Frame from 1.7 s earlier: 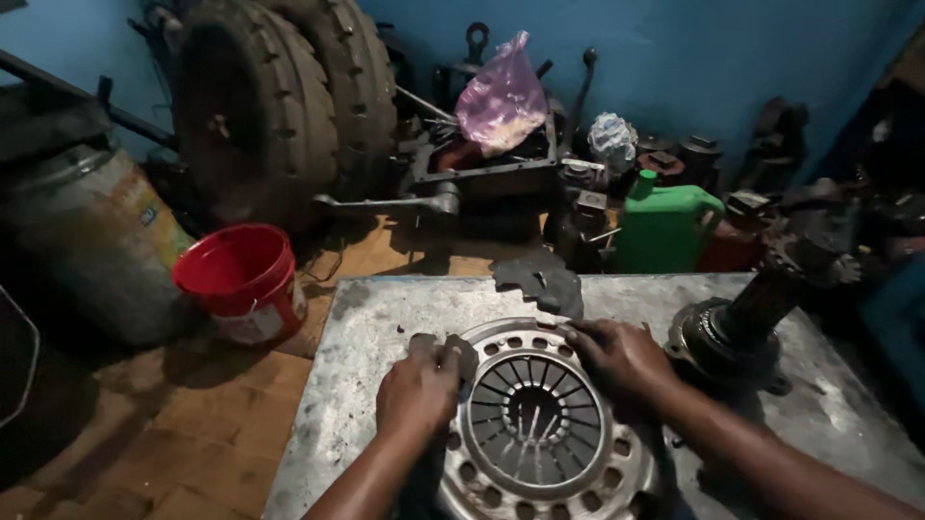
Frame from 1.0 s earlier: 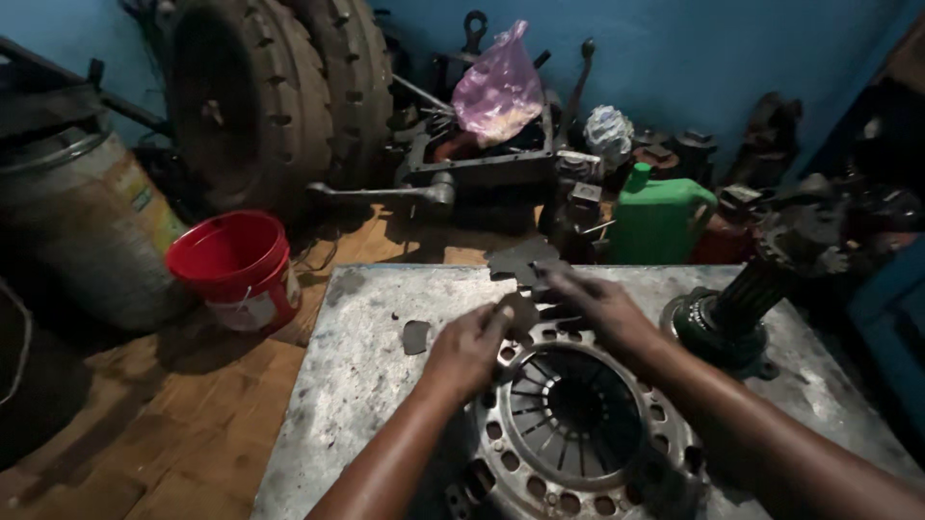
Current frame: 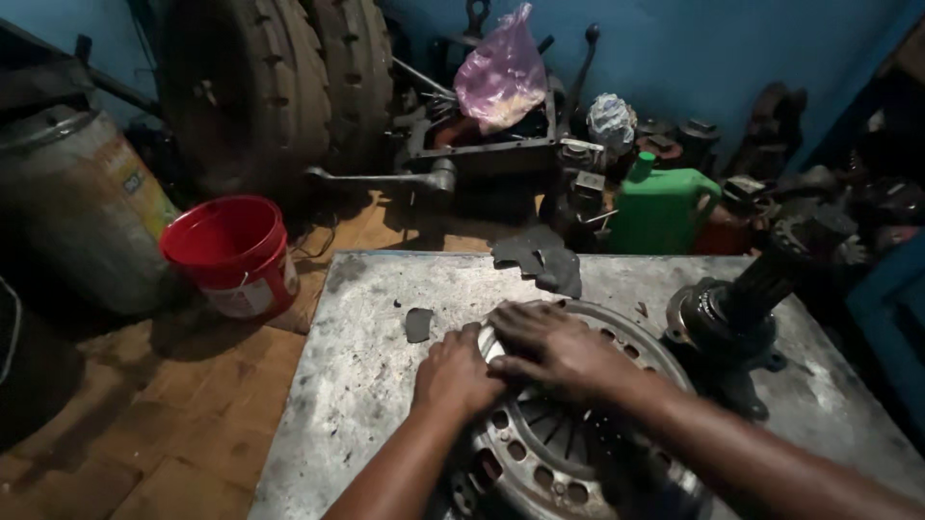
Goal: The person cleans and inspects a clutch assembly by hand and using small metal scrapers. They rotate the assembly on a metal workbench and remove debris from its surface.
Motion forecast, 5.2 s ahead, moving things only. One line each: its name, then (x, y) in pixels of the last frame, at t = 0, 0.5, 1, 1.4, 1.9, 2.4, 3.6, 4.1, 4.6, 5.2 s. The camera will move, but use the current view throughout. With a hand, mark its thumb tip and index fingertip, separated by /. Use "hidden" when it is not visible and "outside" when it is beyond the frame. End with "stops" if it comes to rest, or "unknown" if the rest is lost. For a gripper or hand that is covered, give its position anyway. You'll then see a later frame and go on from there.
round metal clutch pressure plate: (574, 410) (569, 404) (571, 400) (567, 392) (569, 397) (565, 394) (563, 412) (562, 409) (564, 403) (564, 413)
small dark sandpaper piece: (506, 326) (507, 323) hidden hidden hidden hidden (512, 321) (489, 354) (501, 332) (510, 320)
left hand: (515, 374)/(471, 320) (517, 370)/(472, 324) (510, 361)/(474, 316) (480, 331)/(470, 315) (465, 326)/(450, 311) (461, 326)/(447, 310) (492, 321)/(462, 291) (477, 314)/(473, 331) (483, 312)/(466, 316) (545, 331)/(505, 310)
right hand: (504, 354)/(500, 309) (506, 350)/(509, 311) (519, 345)/(503, 303) (521, 330)/(521, 308) (494, 324)/(501, 317) (486, 348)/(478, 315) (503, 326)/(499, 305) (481, 347)/(487, 312) (492, 343)/(492, 308) (569, 329)/(587, 288)

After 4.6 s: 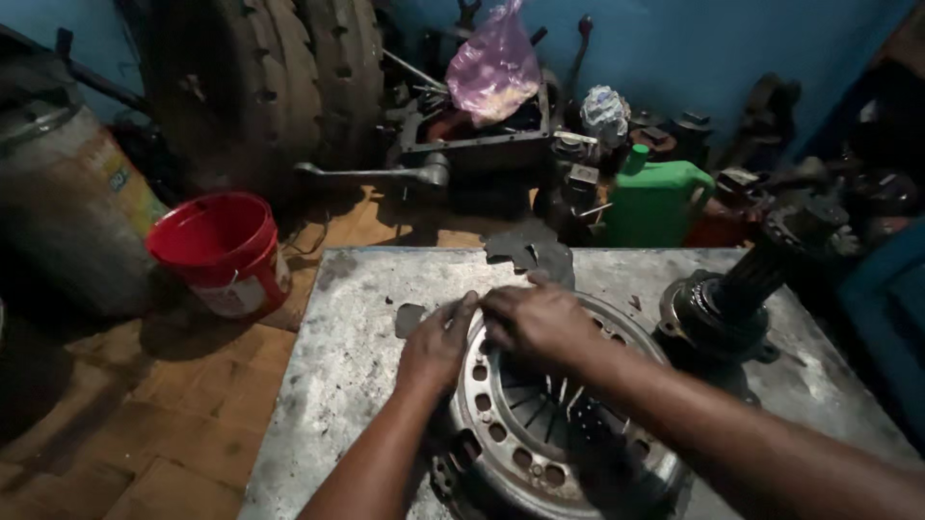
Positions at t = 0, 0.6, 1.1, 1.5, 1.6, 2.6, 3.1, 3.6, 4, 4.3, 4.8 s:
small dark sandpaper piece: (494, 321) (504, 308) (512, 297) (503, 294) (499, 293) (501, 299) (501, 302) (499, 299) (515, 293) (516, 286) (528, 280)
left hand: (476, 300)/(459, 304) (541, 319)/(499, 297) (528, 314)/(522, 285) (518, 316)/(508, 288) (519, 314)/(514, 290) (521, 323)/(497, 295) (527, 325)/(506, 290) (525, 357)/(499, 291) (540, 341)/(517, 282) (543, 339)/(519, 281) (558, 327)/(533, 276)
right hand: (485, 332)/(485, 295) (565, 317)/(583, 274) (561, 311)/(569, 274) (563, 310)/(571, 276) (563, 308)/(571, 275) (552, 299)/(572, 271) (555, 301)/(573, 273) (552, 302)/(572, 271) stops

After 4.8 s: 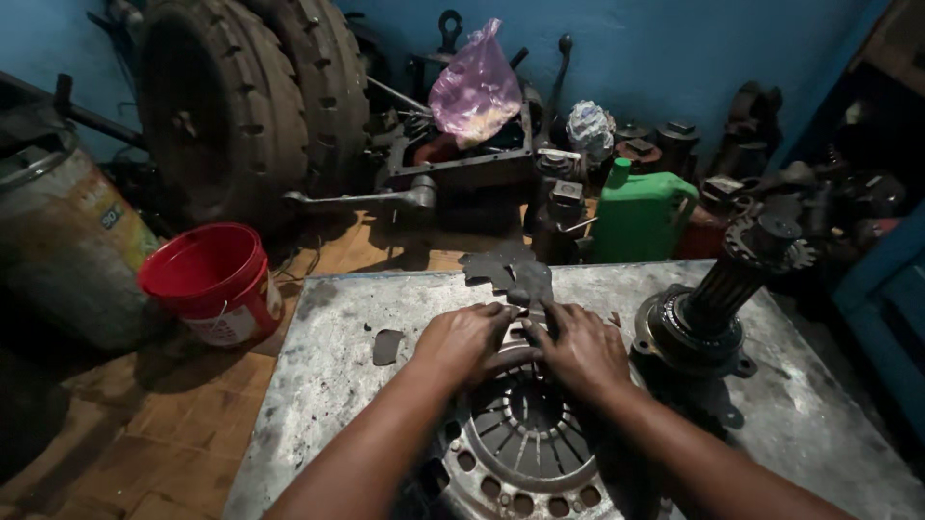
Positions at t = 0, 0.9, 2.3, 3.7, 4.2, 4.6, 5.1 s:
small dark sandpaper piece: (506, 313) (498, 314) (499, 326) (504, 320) (487, 333) (474, 342) (495, 335)
left hand: (534, 360)/(512, 309) (506, 381)/(508, 324) (529, 404)/(501, 321) (528, 399)/(496, 321) (542, 390)/(505, 311) (503, 413)/(484, 326) (531, 404)/(500, 326)

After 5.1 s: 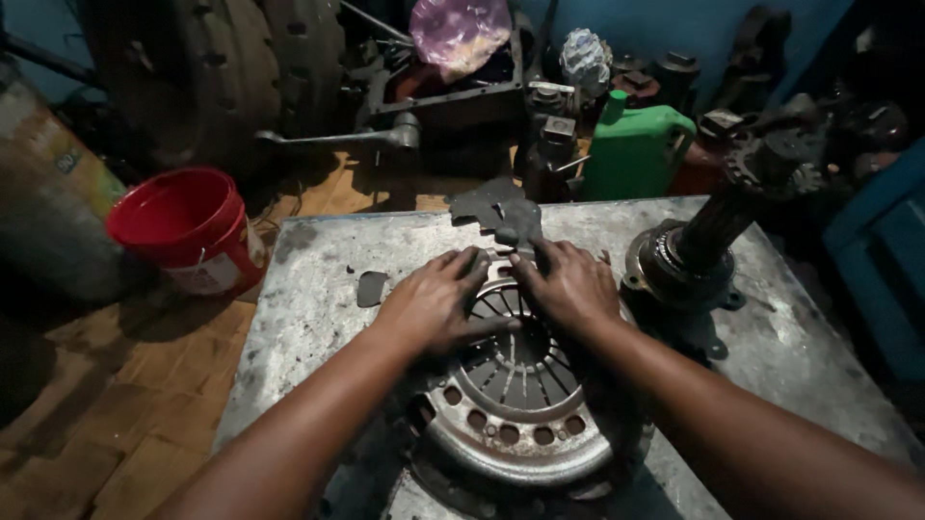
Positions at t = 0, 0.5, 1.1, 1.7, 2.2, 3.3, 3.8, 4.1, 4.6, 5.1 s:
small dark sandpaper piece: (476, 264) (459, 263) (471, 263) (483, 263) (482, 265) (500, 260) (499, 255) (485, 255) (496, 268) (482, 262)
left hand: (512, 330)/(480, 255) (489, 332)/(474, 260) (527, 323)/(499, 247) (505, 373)/(490, 263) (520, 373)/(496, 261) (517, 366)/(505, 264) (538, 370)/(519, 261) (508, 369)/(498, 261) (520, 374)/(509, 269) (519, 356)/(488, 258)
right hand: (513, 262)/(536, 239) (512, 263)/(534, 240) (514, 259)/(530, 238) (516, 264)/(534, 241) (516, 264)/(533, 240) (521, 266)/(535, 244) (526, 265)/(536, 240) stops

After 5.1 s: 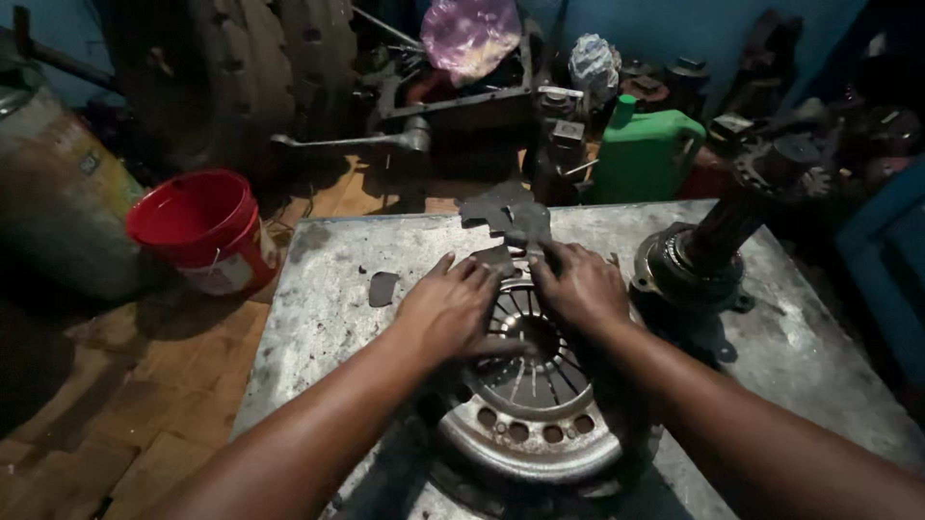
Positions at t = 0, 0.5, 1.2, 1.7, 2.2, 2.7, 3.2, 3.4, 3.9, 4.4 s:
small dark sandpaper piece: (491, 261) (497, 269) (499, 253) (503, 245) (498, 245) (500, 247) (500, 260) (492, 257) (470, 257) (447, 276)
left hand: (527, 354)/(497, 257) (529, 342)/(494, 256) (527, 330)/(508, 246) (524, 326)/(508, 243) (533, 319)/(507, 242) (535, 321)/(512, 239) (534, 290)/(512, 255) (519, 307)/(501, 255) (525, 334)/(479, 255) (489, 297)/(456, 263)

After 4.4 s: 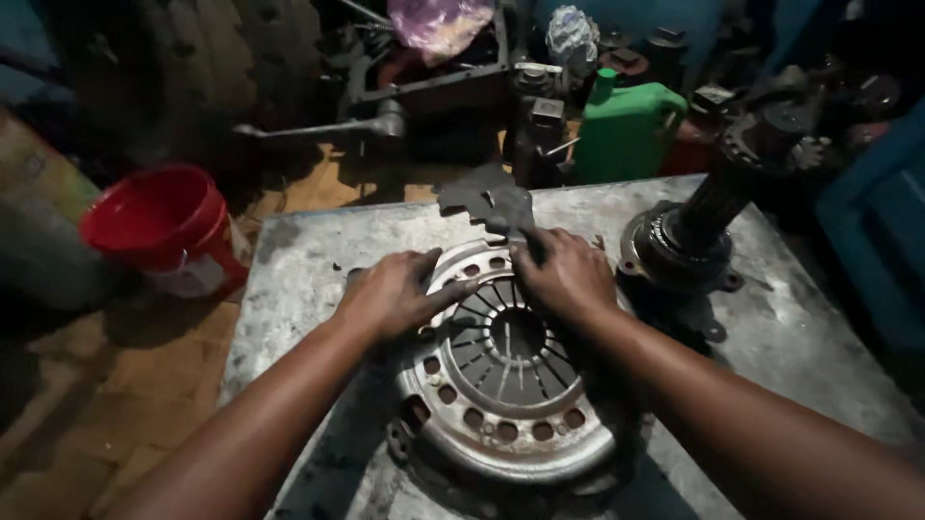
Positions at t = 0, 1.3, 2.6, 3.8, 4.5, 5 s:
round metal clutch pressure plate: (515, 350) (514, 351) (502, 335) (517, 336) (515, 342) (508, 341)
small dark sandpaper piece: (426, 269) hidden (480, 219) hidden (464, 254) (431, 272)
left hand: (470, 288)/(437, 255) (518, 311)/(482, 237) (508, 280)/(469, 207) (414, 252)/(415, 268) (415, 248)/(418, 275) (404, 245)/(396, 254)
right hand: (506, 249)/(525, 227) (515, 248)/(528, 229) (506, 243)/(499, 195) (446, 293)/(458, 234) (461, 257)/(472, 238) (430, 278)/(421, 263)

